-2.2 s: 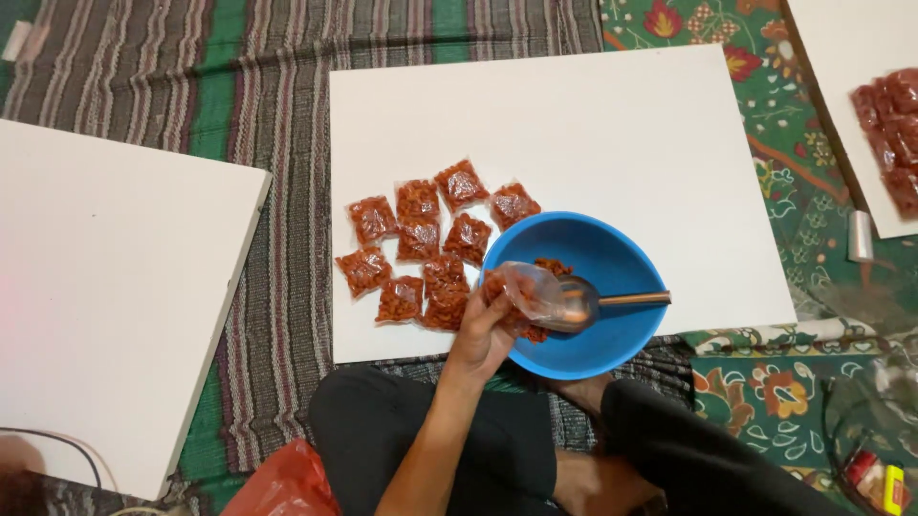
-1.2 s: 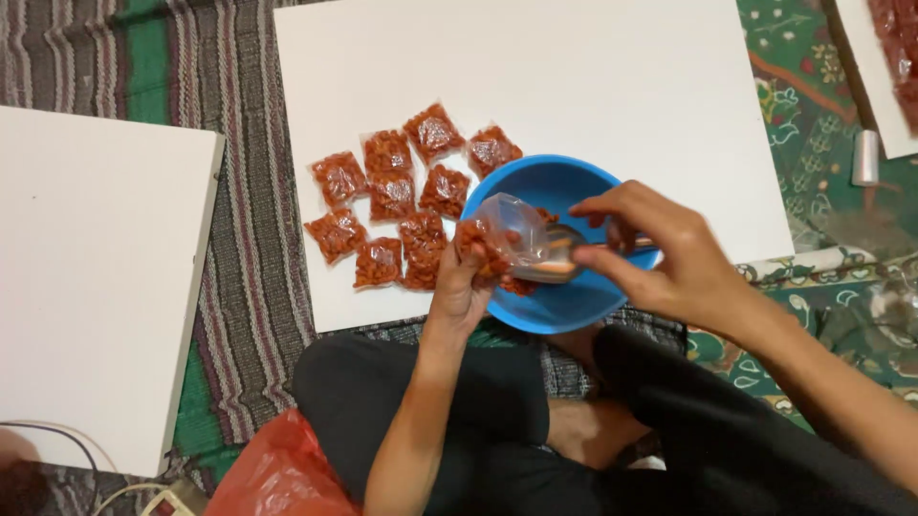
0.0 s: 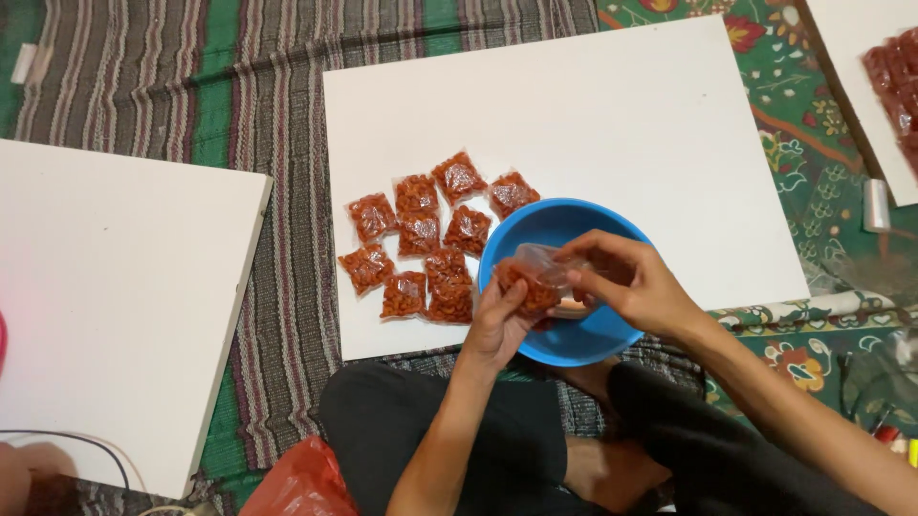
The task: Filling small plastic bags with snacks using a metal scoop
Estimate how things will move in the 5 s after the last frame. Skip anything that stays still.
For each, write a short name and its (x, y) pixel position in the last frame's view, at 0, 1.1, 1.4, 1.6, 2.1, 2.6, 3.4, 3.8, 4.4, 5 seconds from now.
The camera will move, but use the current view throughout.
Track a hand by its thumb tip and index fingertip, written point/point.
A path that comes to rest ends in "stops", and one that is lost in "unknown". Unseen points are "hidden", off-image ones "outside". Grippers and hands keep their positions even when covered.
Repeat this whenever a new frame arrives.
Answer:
small clear plastic snack bag: (534, 280) (539, 285) (543, 284) (540, 282) (537, 286) (551, 285) (550, 290) (542, 308) (504, 290) (464, 282)
left hand: (521, 280)/(526, 269) (529, 289)/(523, 261) (531, 294)/(530, 270) (531, 290)/(529, 268) (526, 286)/(525, 259) (537, 283)/(512, 278) (525, 299)/(531, 302) (495, 268)/(541, 261) (474, 260)/(493, 262) (451, 264)/(471, 274)
right hand: (571, 280)/(559, 262) (579, 286)/(569, 275) (585, 278)/(583, 266) (581, 284)/(578, 273) (570, 290)/(564, 274) (580, 281)/(573, 247) (576, 278)/(577, 283) (569, 294)/(560, 291) (586, 301)/(588, 266) (600, 283)/(574, 254)

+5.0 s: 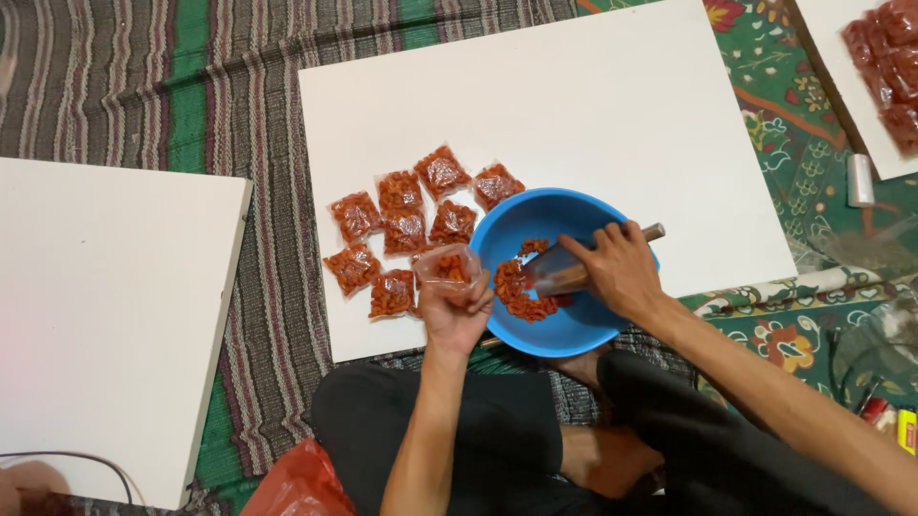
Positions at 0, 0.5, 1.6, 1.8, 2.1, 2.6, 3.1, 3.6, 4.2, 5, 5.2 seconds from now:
small clear plastic snack bag: (448, 271) (457, 278) (501, 279) (497, 279) (492, 267) (460, 261) (455, 254) (458, 260) (454, 259) (459, 262) (472, 270)
metal scoop: (568, 268) (560, 270) (602, 218) (596, 211) (611, 185) (566, 246) (545, 279) (571, 252) (542, 267) (572, 254) (606, 218)
left hand: (434, 253)/(455, 262) (432, 256)/(454, 268) (477, 262)/(507, 249) (472, 262)/(503, 251) (463, 257)/(494, 247) (429, 252)/(457, 250) (427, 251)/(453, 251) (428, 244)/(454, 239) (425, 255)/(452, 254) (428, 248)/(455, 247) (444, 262)/(465, 243)
right hand: (587, 264)/(560, 236) (584, 265)/(556, 240) (629, 215)/(576, 172) (614, 217)/(569, 188) (665, 168)/(608, 149) (594, 267)/(556, 218) (564, 270)/(534, 257) (595, 247)/(564, 226) (549, 262)/(524, 246) (596, 244)/(559, 233) (633, 214)/(595, 188)

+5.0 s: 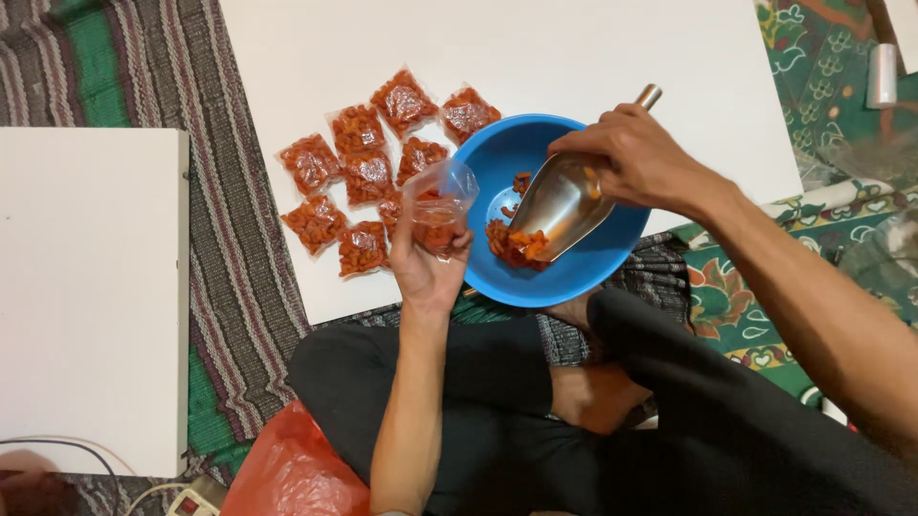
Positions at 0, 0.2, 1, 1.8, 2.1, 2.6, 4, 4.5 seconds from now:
small clear plastic snack bag: (439, 206) (454, 214) (480, 220) (493, 199) (513, 210) (512, 213) (508, 221) (509, 224)
metal scoop: (572, 191) (617, 148) (597, 134) (583, 205) (601, 226) (601, 226) hidden hidden
left hand: (400, 194)/(433, 187) (420, 209)/(444, 181) (448, 207)/(479, 192) (449, 189)/(475, 185) (476, 194)/(504, 178) (487, 206)/(515, 181) (479, 223)/(507, 190) (465, 195)/(494, 178)
right hand: (602, 169)/(557, 158) (650, 132)/(602, 99) (595, 75)/(541, 73) (607, 218)/(589, 156) (525, 246)/(506, 196) (519, 222)/(485, 201) (546, 218)/(537, 174) (553, 232)/(521, 232)

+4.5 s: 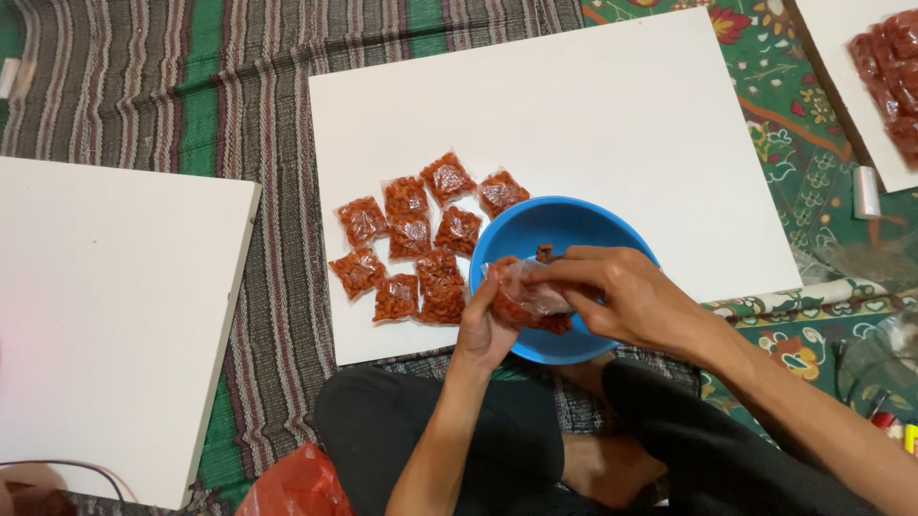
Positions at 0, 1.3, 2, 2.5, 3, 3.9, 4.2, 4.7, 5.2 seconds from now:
small clear plastic snack bag: (525, 291) (486, 276) (483, 277) (470, 278) (511, 286) (524, 300) (481, 282) (478, 291) (470, 285)
metal scoop: hidden (581, 266) (558, 294) (583, 265) (636, 226) (623, 233) (631, 226) (546, 246) (551, 284)
left hand: (489, 269)/(513, 258) (453, 259)/(477, 249) (452, 258)/(475, 242) (438, 267)/(463, 252) (475, 274)/(495, 260) (494, 282)/(511, 264) (455, 276)/(471, 249) (448, 272)/(470, 266) (444, 270)/(465, 266)
right hand: (561, 294)/(536, 292) (608, 271)/(583, 240) (579, 298)/(563, 265) (612, 262)/(599, 242) (660, 208)/(651, 190) (667, 182)/(639, 182) (648, 201)/(645, 170) (563, 247)/(541, 223) (568, 276)/(545, 261)

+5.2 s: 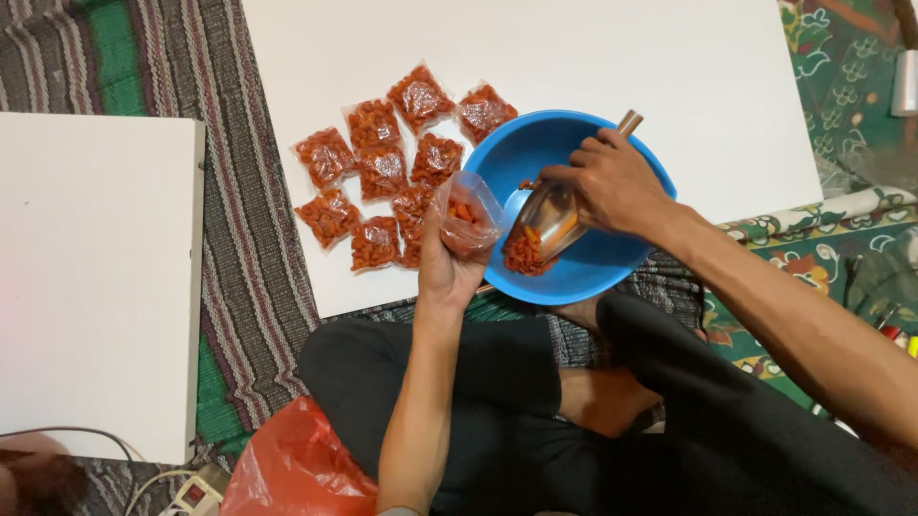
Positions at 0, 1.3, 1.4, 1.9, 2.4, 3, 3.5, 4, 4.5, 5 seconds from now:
small clear plastic snack bag: (465, 216) (517, 227) (517, 228) (455, 227) (521, 219) (536, 214) (531, 226) (535, 218) stops
metal scoop: (559, 209) (643, 146) (642, 146) (610, 169) (612, 209) stops
left hand: (433, 200)/(458, 193) (482, 211)/(508, 186) (482, 211)/(509, 187) (431, 221)/(468, 198) (458, 216)/(504, 195) (543, 254)/(529, 219) (544, 247)/(527, 206) (518, 235)/(522, 197) (522, 226)/(531, 189) (505, 219)/(519, 186)
right hand: (579, 194)/(552, 177) (701, 91)/(657, 72) (698, 96)/(658, 74) (650, 171)/(629, 115) (540, 294)/(529, 174) (532, 243)/(516, 203) (549, 225)/(511, 195) (567, 206)/(556, 163) (585, 211)/(572, 153) (610, 189)/(586, 132)

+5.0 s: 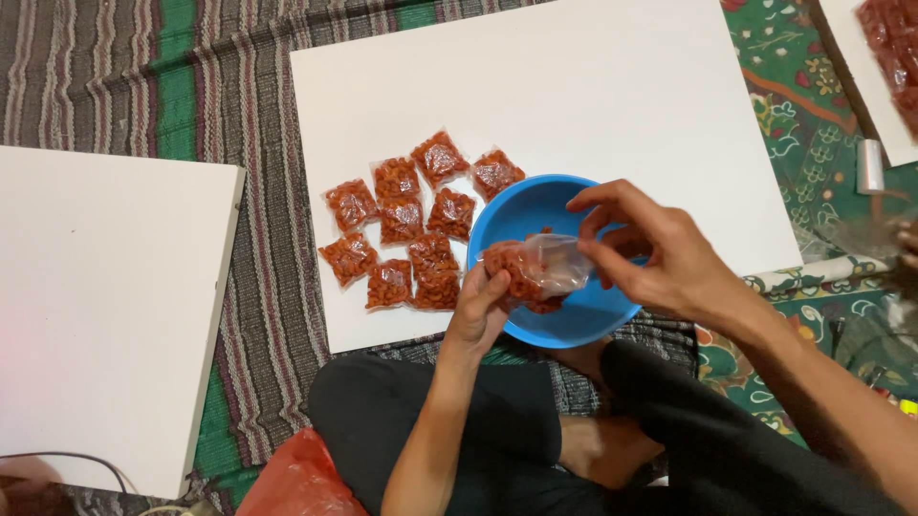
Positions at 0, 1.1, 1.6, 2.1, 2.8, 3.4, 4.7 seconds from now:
small clear plastic snack bag: (532, 269) (485, 248) (489, 248) (482, 250) (513, 265) (529, 274) (484, 251)
metal scoop: (591, 264) (574, 227) (562, 273) (558, 263) (677, 206) (665, 204) (576, 286)
left hand: (504, 271)/(516, 244) (453, 249)/(483, 244) (457, 251)/(483, 239) (449, 253)/(478, 244) (486, 273)/(496, 248) (506, 280)/(519, 256) (451, 255)/(475, 243)
right hand: (594, 247)/(573, 200) (596, 219)/(581, 203) (577, 252)/(564, 241) (574, 245)/(561, 233) (704, 178)/(693, 150) (709, 166)/(693, 135) (601, 285)/(577, 253)

